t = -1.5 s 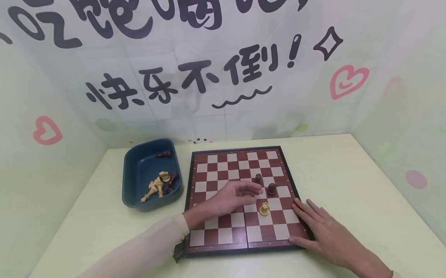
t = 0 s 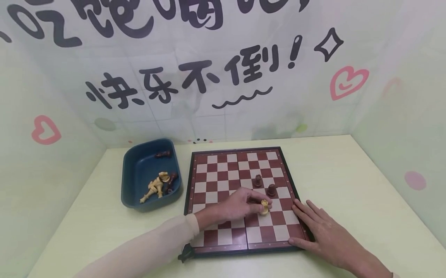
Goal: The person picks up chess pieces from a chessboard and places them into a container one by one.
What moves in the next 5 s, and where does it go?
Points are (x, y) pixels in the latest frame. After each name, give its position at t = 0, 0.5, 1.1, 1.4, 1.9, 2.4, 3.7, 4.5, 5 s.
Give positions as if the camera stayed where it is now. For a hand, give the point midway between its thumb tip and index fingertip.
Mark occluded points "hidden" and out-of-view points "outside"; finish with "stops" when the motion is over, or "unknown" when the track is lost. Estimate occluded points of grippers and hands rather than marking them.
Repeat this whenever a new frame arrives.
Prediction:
cream chess piece: (264, 207) (260, 201) (250, 191) (245, 191) (236, 186) (220, 184) (174, 176) (169, 189) (169, 189)
left hand: (262, 206) (258, 199) (247, 190) (243, 189) (233, 184) (217, 182) (170, 171) (152, 167) (157, 167)

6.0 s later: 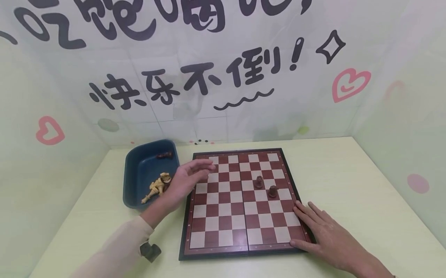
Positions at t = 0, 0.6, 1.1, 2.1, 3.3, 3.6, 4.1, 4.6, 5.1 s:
dark brown chess pawn: (259, 182) (259, 182) (259, 182) (259, 183) (259, 182) (256, 180) (250, 176) (242, 175) (235, 171)
left hand: (205, 166) (220, 165) (234, 166) (255, 177) (255, 178) (252, 176) (247, 172) (239, 170) (231, 167)

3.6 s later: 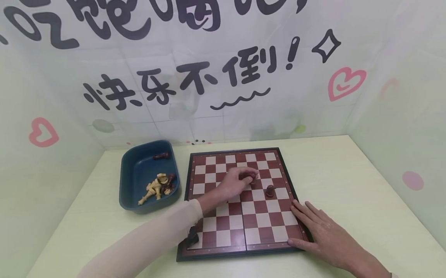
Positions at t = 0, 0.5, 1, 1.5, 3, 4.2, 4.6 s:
dark brown chess pawn: (253, 179) (247, 175) (238, 174) (232, 171) (194, 171) hidden hidden
left hand: (249, 176) (244, 172) (236, 170) (228, 167) (190, 167) (152, 162) (157, 160)

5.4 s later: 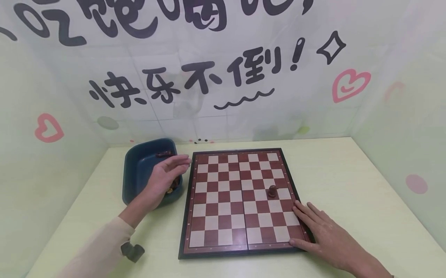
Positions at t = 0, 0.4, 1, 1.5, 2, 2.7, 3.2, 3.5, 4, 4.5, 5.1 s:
left hand: (183, 161) (195, 159) (216, 164) (228, 165) (241, 171) (259, 181) (269, 187) (269, 190) (271, 189) (270, 189) (266, 183)

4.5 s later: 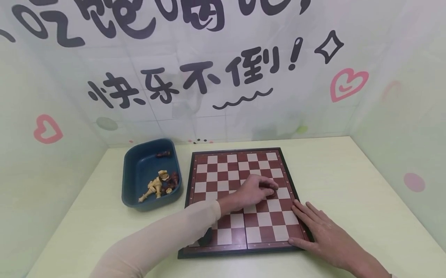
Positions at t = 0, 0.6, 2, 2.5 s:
dark brown chess piece: (272, 190) (268, 186) (169, 175) (157, 173)
left hand: (269, 189) (265, 183) (166, 169) (150, 169)

